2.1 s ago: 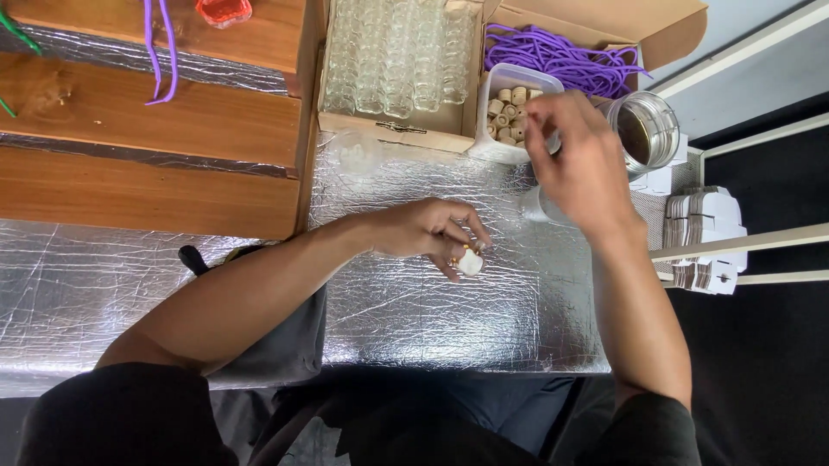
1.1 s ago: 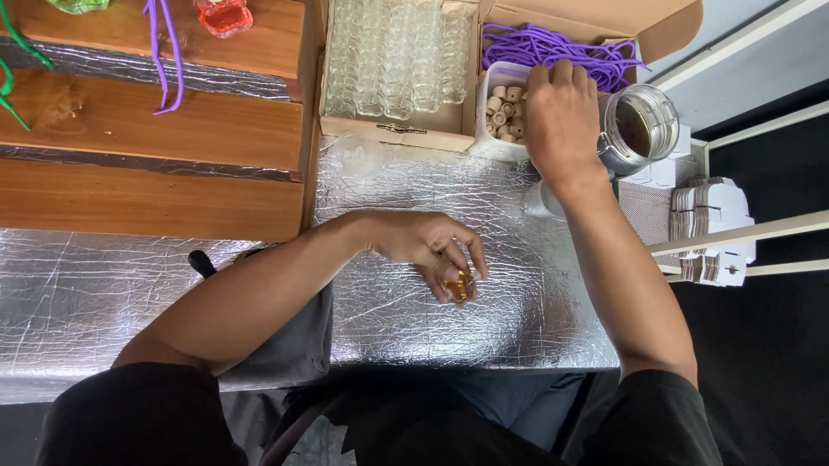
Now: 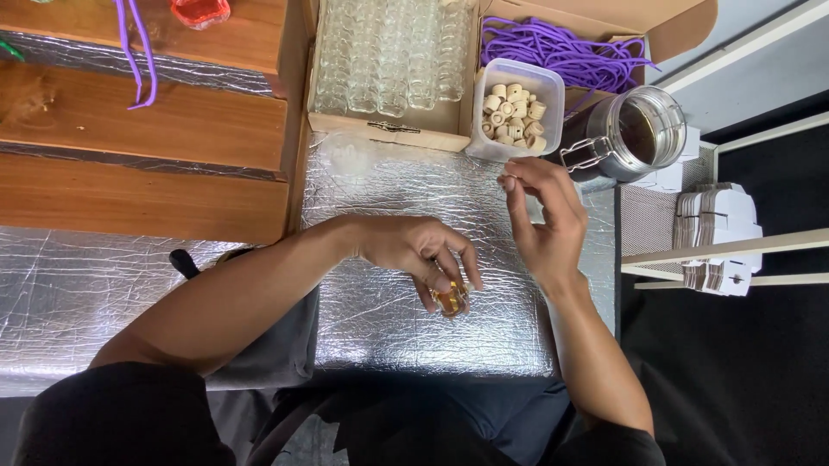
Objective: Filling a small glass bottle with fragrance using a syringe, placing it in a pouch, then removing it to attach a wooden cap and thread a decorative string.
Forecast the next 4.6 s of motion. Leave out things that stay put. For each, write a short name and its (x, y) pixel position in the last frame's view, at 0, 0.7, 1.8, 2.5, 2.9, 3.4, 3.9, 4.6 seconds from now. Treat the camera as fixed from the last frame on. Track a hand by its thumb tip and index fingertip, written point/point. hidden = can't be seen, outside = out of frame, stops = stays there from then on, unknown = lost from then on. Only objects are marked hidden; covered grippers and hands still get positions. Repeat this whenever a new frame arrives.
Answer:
small glass bottle of amber fragrance: (451, 298) (467, 271) (467, 254) (468, 223) (455, 213) (452, 193) (454, 209) (455, 256)
wooden bottle cap: (506, 181) (492, 192) (470, 188) (474, 180) stops
left hand: (450, 291)/(476, 283) (465, 263)/(488, 257) (465, 249)/(483, 236) (466, 221)/(481, 203) (449, 209)/(467, 188) (445, 190)/(462, 168) (449, 205)/(468, 186) (453, 249)/(473, 241)
right hand: (513, 178)/(506, 166) (494, 200)/(498, 184) (476, 199)/(478, 176) (473, 198)/(479, 172) (472, 194)/(477, 172) (471, 195)/(475, 167) stops

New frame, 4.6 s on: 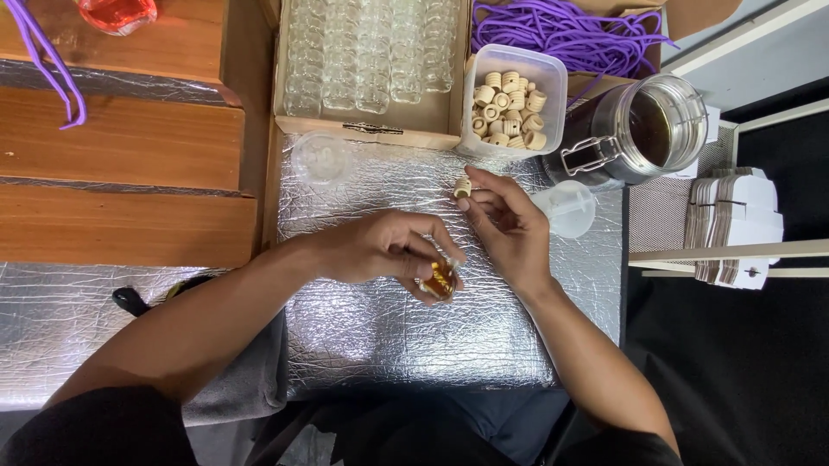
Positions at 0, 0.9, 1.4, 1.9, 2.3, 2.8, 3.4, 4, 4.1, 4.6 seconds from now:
small glass bottle of amber fragrance: (440, 280) (441, 258) (442, 239) (443, 258) (437, 297) (433, 303) (436, 294) (426, 315) stops
left hand: (437, 275)/(461, 260) (434, 254)/(459, 235) (431, 235)/(456, 212) (433, 255)/(459, 235) (430, 292)/(459, 276) (429, 295)/(456, 281) (431, 289)/(458, 273) (426, 310)/(456, 296) (429, 300)/(457, 286) (427, 309)/(458, 294)
right hand: (462, 204)/(469, 169) (461, 201)/(471, 175) (464, 203)/(470, 172) (461, 206)/(487, 184) (455, 211)/(477, 196) (461, 208)/(476, 198) (461, 210)/(463, 181) (458, 211)/(462, 187) stops

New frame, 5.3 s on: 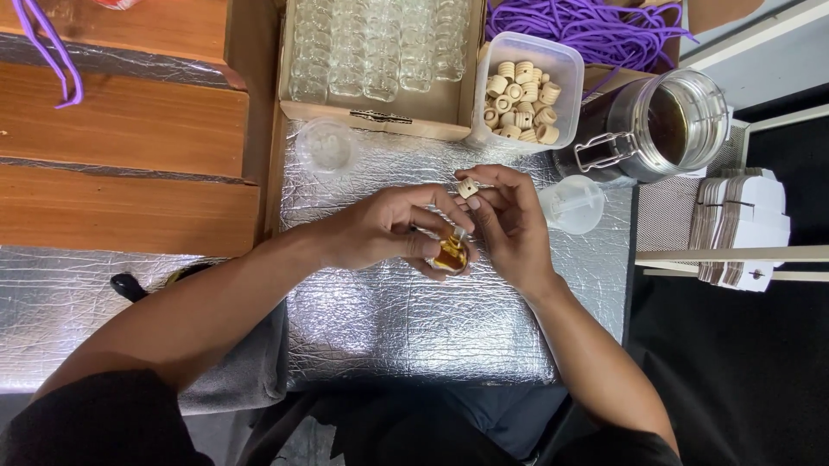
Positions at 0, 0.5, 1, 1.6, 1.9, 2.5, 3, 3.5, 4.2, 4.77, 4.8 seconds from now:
small glass bottle of amber fragrance: (449, 254) (448, 255) (449, 252) (444, 294) (451, 251) (451, 264) (440, 298) (442, 265) (439, 247) (436, 286) (431, 305)
wooden bottle cap: (466, 189) (466, 190) (465, 189) (463, 191) (456, 195) (451, 202) (447, 209) stops
left hand: (442, 249)/(466, 228) (441, 249)/(467, 230) (442, 247)/(468, 225) (440, 290)/(469, 275) (441, 247)/(469, 223) (441, 263)/(469, 240) (433, 299)/(461, 281) (434, 267)/(461, 241) (428, 252)/(452, 219) (424, 289)/(451, 271) (421, 299)/(449, 286)
right hand: (474, 197)/(480, 163) (474, 197)/(481, 163) (474, 198)/(479, 167) (461, 203)/(471, 171) (456, 217)/(464, 183) (444, 235)/(444, 194) (501, 223)/(473, 219) (654, 146)/(644, 135) (609, 33)/(575, 33) outside outside

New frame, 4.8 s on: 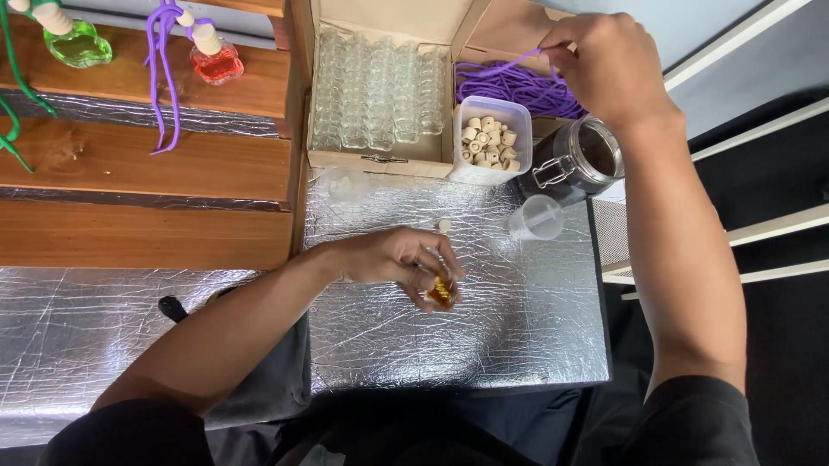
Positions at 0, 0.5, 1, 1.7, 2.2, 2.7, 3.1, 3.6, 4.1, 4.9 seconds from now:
small glass bottle of amber fragrance: (442, 293) (438, 306) (430, 323) (447, 222) (445, 211) (454, 244) (430, 193) (426, 197) (428, 198) (419, 200)
purple cord: (516, 61) (481, 190) (499, 231) (475, 306) (466, 312) (467, 318) stops
left hand: (434, 287)/(455, 276) (435, 300)/(460, 290) (429, 316)/(455, 307) (438, 221)/(453, 200) (435, 209)/(449, 185) (446, 243)/(466, 221) (426, 195)/(432, 172) (417, 197)/(429, 177) (423, 205)/(428, 183) (427, 207)/(434, 189)
right hand: (561, 52)/(545, 52) (488, 198)/(479, 189) (472, 310)/(454, 308) (473, 277)/(477, 275) (467, 259)/(465, 254) (463, 262)/(465, 241) (455, 249)/(459, 245) (457, 247)/(461, 244) (456, 247)/(459, 245) (449, 234)/(449, 218)

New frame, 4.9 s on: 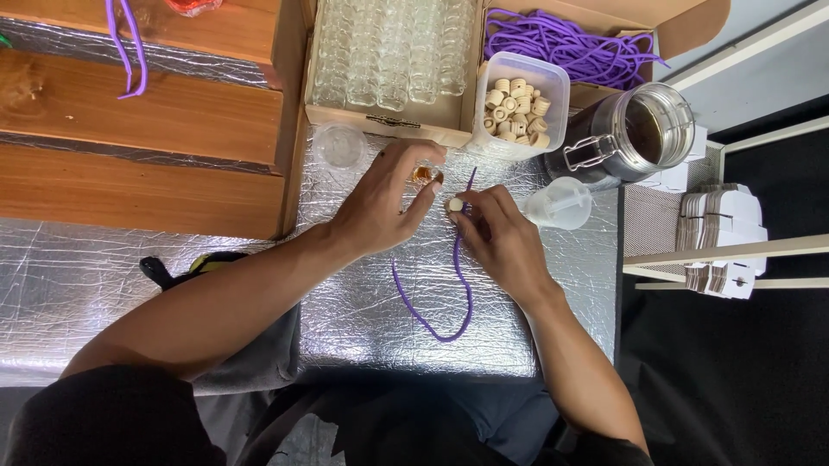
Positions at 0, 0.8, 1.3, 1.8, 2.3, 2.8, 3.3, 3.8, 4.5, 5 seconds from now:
wooden bottle cap: (455, 205) (461, 211) (454, 195) (454, 191) (450, 184) (451, 183) (455, 194) (454, 197) (454, 202) (456, 209)
purple cord: (469, 311) (469, 311) (469, 312) (471, 324) stops
left hand: (433, 184)/(442, 163) (454, 222)/(466, 202) (449, 210)/(457, 185) (445, 204)/(460, 184) (437, 188)/(460, 174) (441, 187)/(459, 176) (451, 209)/(459, 183) (453, 214)/(458, 186) (452, 217)/(456, 193) (452, 221)/(455, 205)
right hand: (456, 215)/(457, 197) (477, 211)/(467, 199) (461, 214)/(459, 204) (461, 209)/(462, 200) (485, 207)/(487, 208) (495, 212)/(496, 213) (494, 212)/(495, 215) (483, 215)/(487, 218) (486, 211)/(488, 212) (477, 211)/(479, 202)

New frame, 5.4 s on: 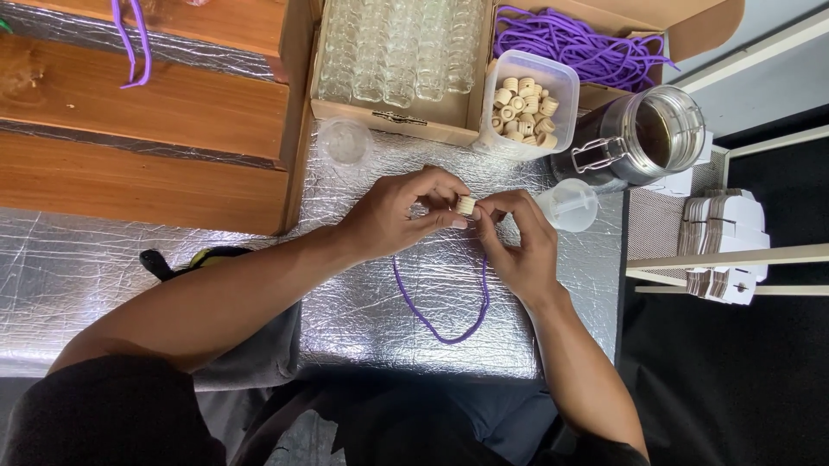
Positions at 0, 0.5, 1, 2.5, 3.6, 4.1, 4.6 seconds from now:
wooden bottle cap: (465, 206) (469, 208) (469, 197) (465, 203) (475, 209) (478, 208) (483, 205)
purple cord: (475, 326) (475, 326) (475, 325) (477, 322) (479, 315) (482, 309) (487, 298)
left hand: (459, 220)/(464, 196) (458, 218)/(466, 198) (451, 200)/(457, 185) (450, 200)/(455, 192) (454, 206)/(461, 201) (452, 207)/(465, 197) (451, 219)/(472, 200)

